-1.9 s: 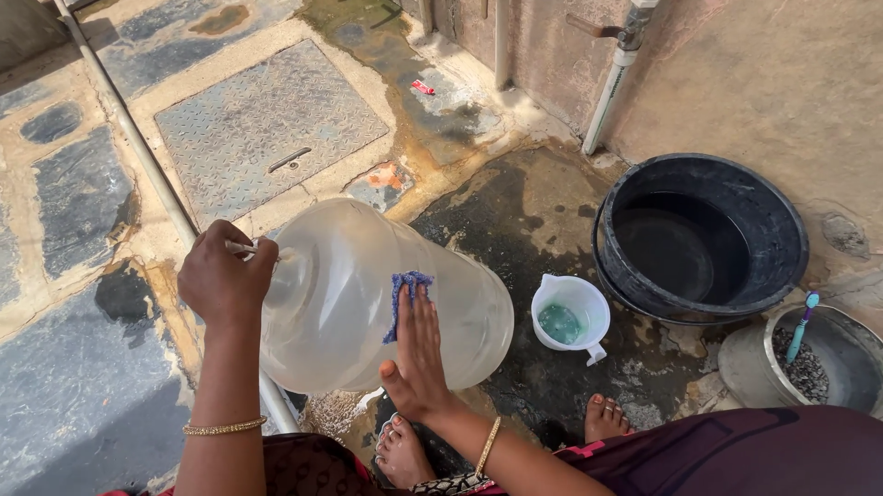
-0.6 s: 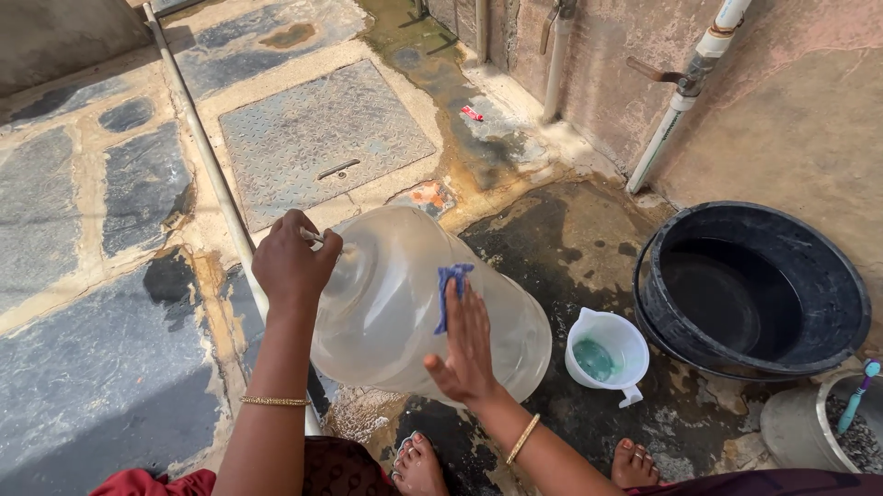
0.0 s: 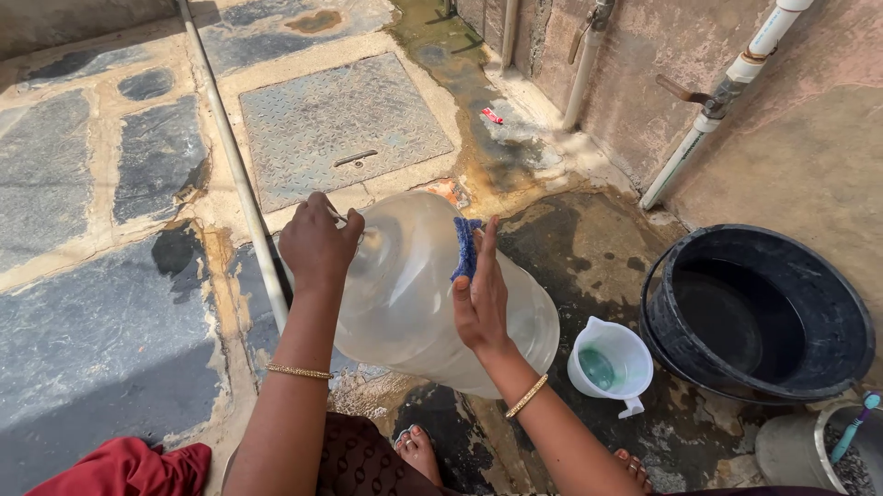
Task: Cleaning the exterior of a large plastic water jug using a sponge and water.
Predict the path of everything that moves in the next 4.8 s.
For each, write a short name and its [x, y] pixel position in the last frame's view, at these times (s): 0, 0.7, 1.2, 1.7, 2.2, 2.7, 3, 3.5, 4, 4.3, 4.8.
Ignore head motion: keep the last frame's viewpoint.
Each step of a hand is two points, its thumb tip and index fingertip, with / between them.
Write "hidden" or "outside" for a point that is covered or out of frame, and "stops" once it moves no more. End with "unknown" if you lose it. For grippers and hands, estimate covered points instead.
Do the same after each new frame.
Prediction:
large clear plastic water jug: [439, 293] [445, 291] [447, 282] [445, 282] [444, 287] [443, 295] [439, 293] [416, 305] [419, 306] [434, 305] [433, 301]
blue scrub sponge: [465, 248] [370, 336] [425, 353] [505, 288] [518, 289] [507, 277] [560, 301] [538, 306] [540, 308] [496, 298] [490, 308]
left hand: [353, 214]/[329, 218] [361, 222]/[333, 228] [351, 232]/[326, 236] [380, 237]/[333, 221] [369, 248]/[326, 230] [374, 257]/[333, 234] [365, 256]/[323, 231] [343, 242]/[295, 230] [337, 243]/[292, 238] stops
right hand: [461, 286]/[494, 228] [379, 372]/[355, 340] [418, 397]/[417, 359] [491, 310]/[512, 277] [509, 310]/[518, 279] [496, 305]/[505, 270] [556, 307]/[558, 300] [532, 310]/[537, 300] [523, 315]/[537, 304] [468, 331]/[496, 286] [457, 353]/[492, 299]

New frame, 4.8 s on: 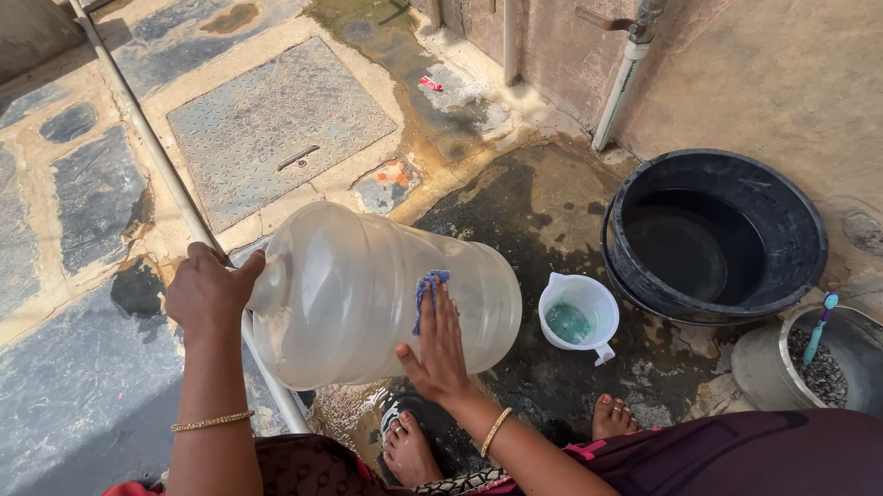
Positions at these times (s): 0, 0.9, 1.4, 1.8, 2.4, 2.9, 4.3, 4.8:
blue scrub sponge: [429, 295] [373, 367] [346, 357] [401, 331] [427, 330] [468, 326] hidden [407, 346]
left hand: [265, 259]/[218, 270] [277, 256]/[237, 258] [274, 255]/[233, 259] [268, 255]/[229, 261] [272, 257]/[235, 260] [247, 269]/[210, 283] [357, 303]/[289, 225] [341, 275]/[305, 232]
right hand: [401, 347]/[432, 285] [374, 435]/[353, 381] [344, 419]/[319, 365] [388, 397]/[396, 326] [407, 376]/[436, 312] [442, 353]/[473, 311] [500, 284]/[498, 299] [400, 396]/[407, 339]

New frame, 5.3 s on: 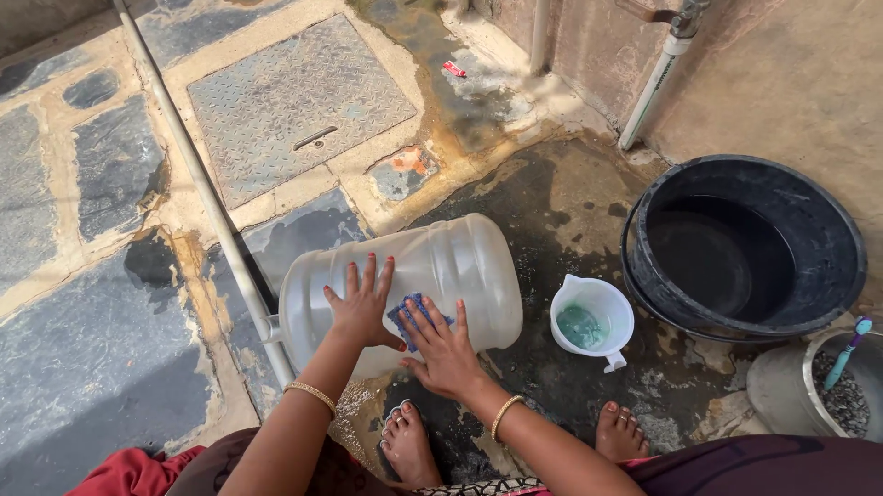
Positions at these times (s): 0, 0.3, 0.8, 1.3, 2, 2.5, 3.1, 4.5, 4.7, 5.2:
large clear plastic water jug: [400, 296] [390, 301] [400, 283] [395, 277] [401, 281] [399, 280] [401, 283] [397, 305] [401, 301] [398, 298]
blue scrub sponge: [417, 318] [467, 251] [487, 315] [504, 302] [472, 302] [466, 322] [435, 309] [483, 241] [380, 307] [396, 299]
left hand: [405, 352]/[392, 259] [395, 363]/[384, 262] [394, 323]/[396, 227] [397, 317]/[394, 224] [401, 319]/[395, 225] [403, 319]/[397, 225] [404, 323]/[396, 228] [384, 342]/[331, 264] stops
right hand: [404, 360]/[406, 312] [449, 269]/[466, 234] [477, 354]/[479, 310] [492, 327]/[501, 290] [458, 341]/[462, 299] [451, 369]/[454, 325] [432, 351]/[425, 312] [459, 267]/[484, 234] [375, 337]/[375, 295] [404, 350]/[388, 304]

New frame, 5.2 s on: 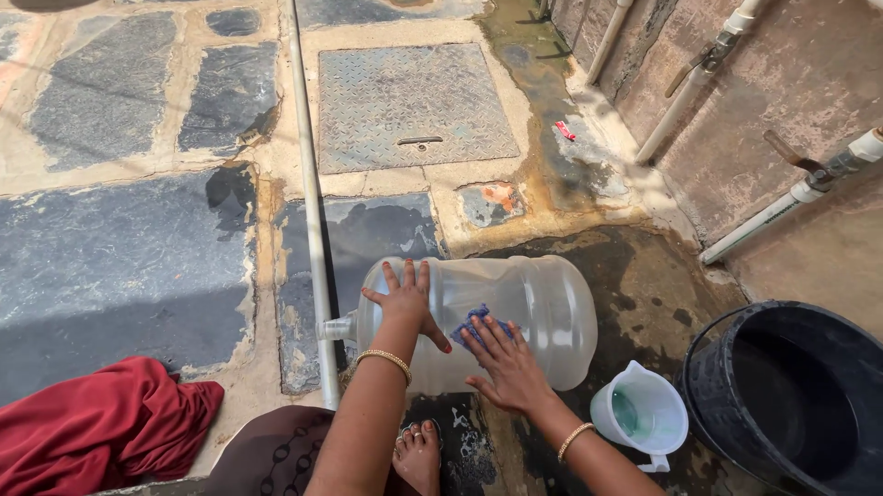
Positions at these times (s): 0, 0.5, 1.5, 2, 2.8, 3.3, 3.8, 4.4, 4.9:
blue scrub sponge: [476, 327] [488, 372] [611, 356] [611, 296] [449, 346] [477, 359] [589, 283] [547, 303] [555, 338]
left hand: [446, 355]/[422, 263] [433, 354]/[425, 264] [440, 310]/[394, 245] [428, 357]/[443, 260] stops
right hand: [465, 378]/[466, 328] [472, 420]/[485, 369] [578, 340]/[595, 335] [571, 311]/[595, 292] [449, 385]/[448, 346] [485, 384]/[471, 351] [584, 278]/[590, 276] [526, 313]/[546, 283] [539, 358]/[551, 328]

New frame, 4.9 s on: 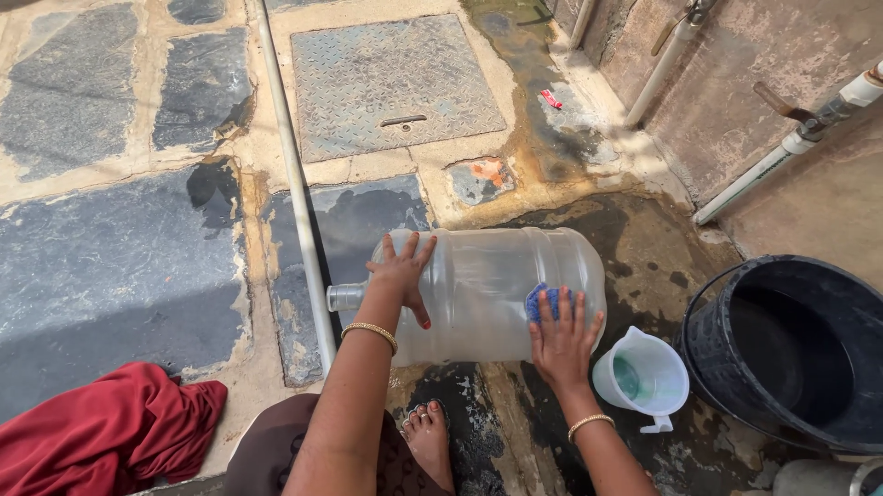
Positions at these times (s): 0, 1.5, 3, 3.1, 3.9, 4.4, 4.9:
large clear plastic water jug: [481, 295] [485, 305] [460, 290] [469, 284] [471, 288] [476, 296] [473, 301]
blue scrub sponge: [548, 303] [416, 282] [585, 364] [582, 380] [569, 390] [562, 396] [533, 331]
left hand: [421, 329]/[432, 236] [407, 339]/[401, 240] [470, 316]/[477, 253] [499, 334]/[494, 252] [504, 331]/[499, 255] [475, 344]/[500, 253] [451, 333]/[454, 240]
right hand: [534, 324]/[543, 293] [412, 323]/[410, 284] [602, 351]/[597, 357] [622, 352]/[609, 366] [521, 292]/[527, 271] [564, 425]/[565, 391] [539, 338]/[550, 334]

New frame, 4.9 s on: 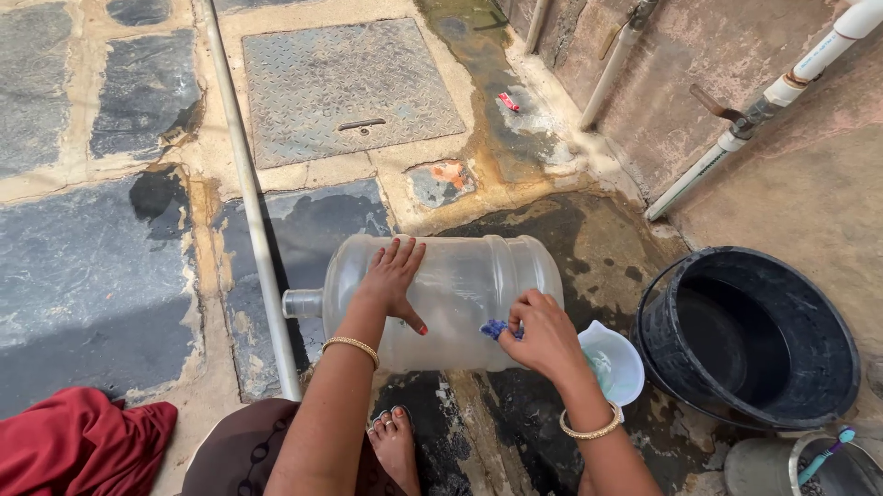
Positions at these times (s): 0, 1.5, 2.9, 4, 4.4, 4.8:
large clear plastic water jug: [440, 303] [421, 301] [419, 302] [415, 307] [419, 300] [420, 296]
blue scrub sponge: [499, 329] [528, 288] [522, 317] [530, 303] [529, 317] [533, 280]
left hand: [419, 336]/[420, 243] [499, 376]/[512, 284] [496, 361]/[505, 271] [509, 316]/[494, 305] [502, 299]/[514, 265] [498, 296]/[511, 264]
right hand: [505, 336]/[516, 332] [534, 292]/[523, 286] [529, 309]/[528, 304] [543, 296]/[538, 296] [521, 338]/[534, 331] [546, 282]/[530, 269]

